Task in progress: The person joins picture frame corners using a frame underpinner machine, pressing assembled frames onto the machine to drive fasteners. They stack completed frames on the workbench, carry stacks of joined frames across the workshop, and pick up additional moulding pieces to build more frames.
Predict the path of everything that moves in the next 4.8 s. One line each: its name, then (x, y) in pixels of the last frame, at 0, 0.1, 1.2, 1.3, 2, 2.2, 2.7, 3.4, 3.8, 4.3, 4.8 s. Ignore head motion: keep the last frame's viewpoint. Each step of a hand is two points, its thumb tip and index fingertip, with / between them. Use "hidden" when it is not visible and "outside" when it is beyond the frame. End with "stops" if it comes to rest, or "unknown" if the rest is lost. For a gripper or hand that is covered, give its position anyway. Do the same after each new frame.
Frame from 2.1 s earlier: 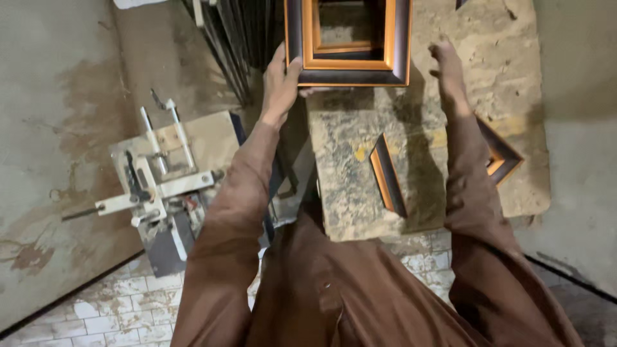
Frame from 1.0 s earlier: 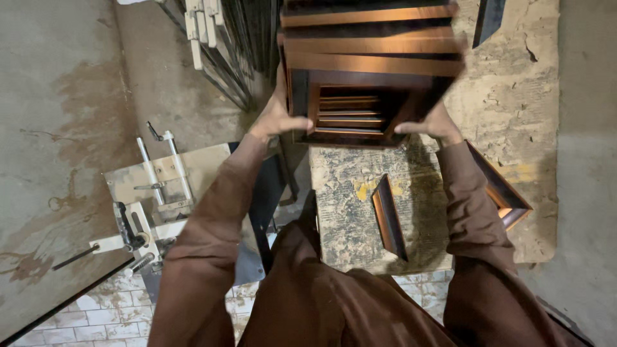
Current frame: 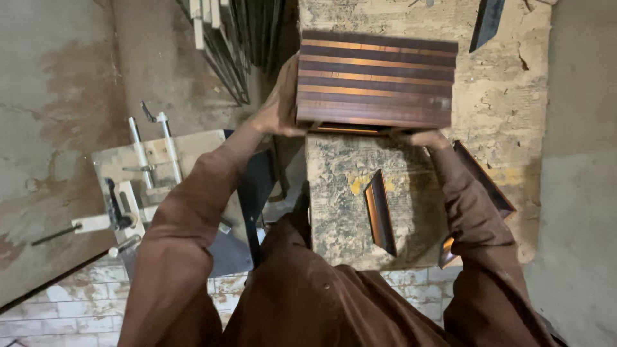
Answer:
stack of square black and orange frames: (376, 85) (378, 77) (94, 329) (90, 332) (60, 230) (42, 198) (24, 54) outside outside outside outside
left hand: (313, 135)/(295, 58) (313, 134)/(296, 59) outside/(60, 339) outside/(55, 340) (26, 258)/(45, 251) (4, 220)/(28, 213) outside outside outside outside outside
right hand: (399, 130)/(397, 103) (405, 133)/(401, 106) (158, 304)/(143, 291) (148, 310)/(136, 298) (113, 231)/(106, 218) (97, 203)/(90, 192) (95, 85)/(93, 72) outside outside outside outside

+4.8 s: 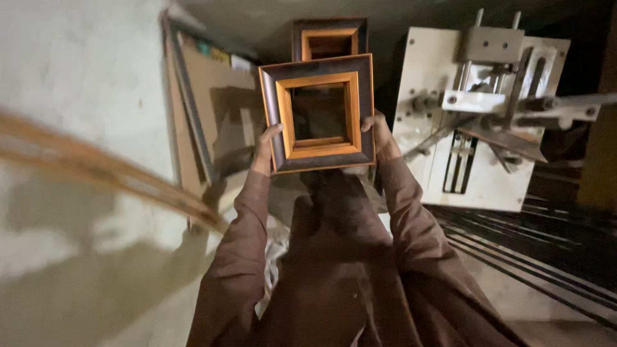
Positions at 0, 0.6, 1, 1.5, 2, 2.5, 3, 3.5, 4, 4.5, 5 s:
stack of square black and orange frames: (319, 114) (333, 62) (330, 62) (330, 64) (334, 54) (334, 49) (339, 57) (339, 57) hidden hidden hidden
left hand: (283, 121)/(286, 116) (307, 55)/(314, 59) (304, 48)/(305, 46) (278, 58)/(286, 77) (295, 35)/(312, 52) (295, 21)/(288, 31) (306, 174)/(307, 164) (399, 258)/(412, 247) outside outside outside
right hand: (363, 126)/(348, 107) (372, 72)/(369, 74) (373, 71)/(372, 79) (382, 110)/(369, 107) (391, 81)/(379, 75) (390, 79)/(361, 64) (367, 212)/(369, 197) (459, 338)/(468, 343) (416, 342)/outside (397, 334)/(386, 330) outside

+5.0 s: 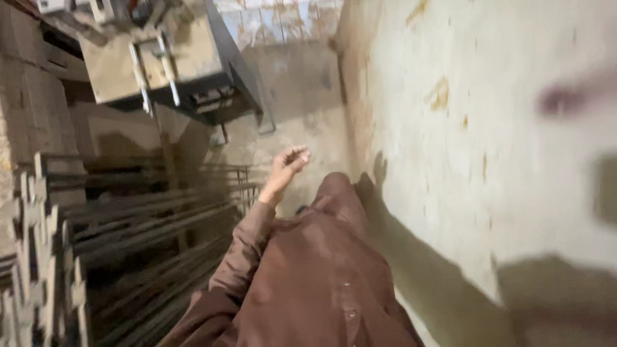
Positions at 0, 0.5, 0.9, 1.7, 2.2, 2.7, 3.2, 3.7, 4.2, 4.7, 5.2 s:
bundle of short mitred moulding pieces: hidden hidden hidden (395, 46) (395, 46) (395, 46) (395, 46) (390, 48) (374, 69) (378, 64) (384, 59)
left hand: (305, 159)/(305, 149) (289, 29)/(285, 21) outside outside outside outside (410, 16)/(412, 23) (385, 61)/(392, 69) (375, 71)/(387, 78) (374, 71)/(389, 78) (378, 72)/(382, 82)
right hand: (405, 228)/(416, 226) (328, 47)/(335, 42) outside outside outside outside outside (361, 38)/(350, 54) (351, 78)/(339, 87) (359, 73)/(346, 86) (375, 67)/(369, 76)

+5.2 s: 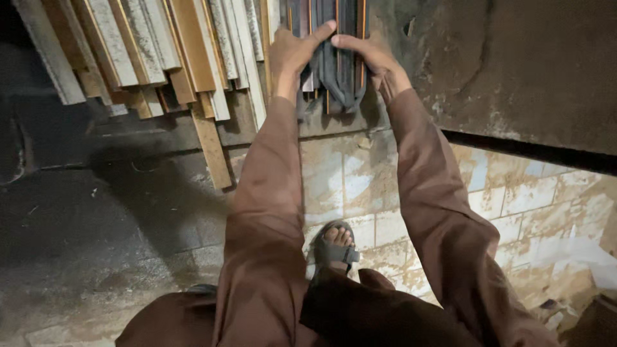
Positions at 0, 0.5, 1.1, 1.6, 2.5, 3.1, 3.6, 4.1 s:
bundle of short mitred moulding pieces: (330, 48) (332, 55) (345, 62) (355, 41) (343, 49) (349, 50) (251, 210) hidden
left hand: (329, 28)/(291, 29) (338, 57)/(294, 20) (345, 111)/(311, 24) (341, 85)/(316, 2) (344, 98)/(308, 15) (349, 91)/(301, 29) (272, 223)/(228, 149) unknown
right hand: (338, 45)/(334, 36) (338, 73)/(335, 43) (340, 110)/(348, 69) (333, 91)/(337, 59) (335, 97)/(348, 48) (333, 93)/(343, 49) (295, 228)/(286, 141) unknown

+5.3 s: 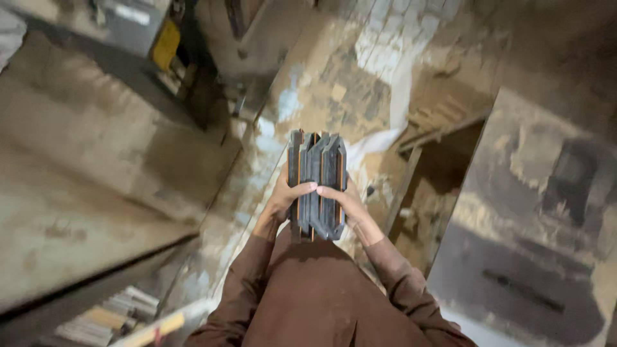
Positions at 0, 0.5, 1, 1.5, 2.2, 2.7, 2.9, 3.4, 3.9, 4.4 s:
bundle of short mitred moulding pieces: (317, 185) (287, 44) outside outside outside stops
black and orange mitred moulding piece: hidden hidden outside outside outside outside outside (130, 33) (120, 40) (108, 28)
black and orange mitred moulding piece: hidden hidden hidden hidden hidden outside outside outside (150, 6) outside
left hand: (314, 187)/(306, 154) (289, 45)/(276, 15) outside outside outside outside outside (134, 43)/(118, 41) (159, 73)/(134, 61) (134, 51)/(110, 37)
right hand: (319, 190)/(327, 164) (290, 61)/(286, 53) outside outside outside outside outside outside (186, 13)/outside outside

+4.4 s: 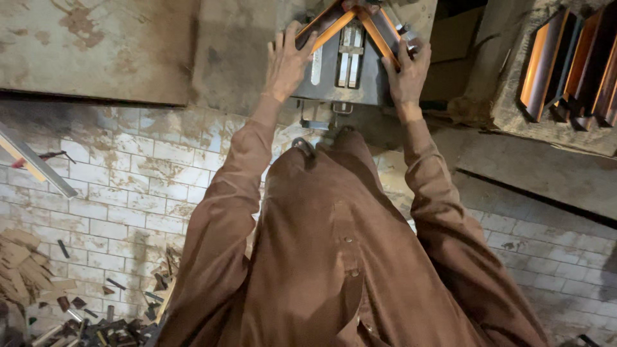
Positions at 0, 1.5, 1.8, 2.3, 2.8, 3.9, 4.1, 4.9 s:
black and orange mitred moulding piece: (320, 31) (323, 47) (323, 48) (324, 45) (324, 46) (325, 29) (325, 27) (318, 35)
black and orange mitred moulding piece: (385, 37) (379, 51) (378, 52) (378, 54) (376, 56) (382, 40) stops
left hand: (313, 56)/(318, 28) (328, 63)/(319, 32) (331, 63)/(319, 34) (328, 68)/(320, 34) (327, 68)/(318, 39) (335, 42)/(322, 12) (316, 50)/(292, 17) (310, 60)/(290, 49)
right hand: (383, 56)/(403, 34) (363, 64)/(384, 48) (363, 63)/(387, 47) (364, 67)/(384, 53) (364, 68)/(383, 51) (366, 40)/(387, 19) (366, 41)/(387, 22) (365, 47)/(385, 29)

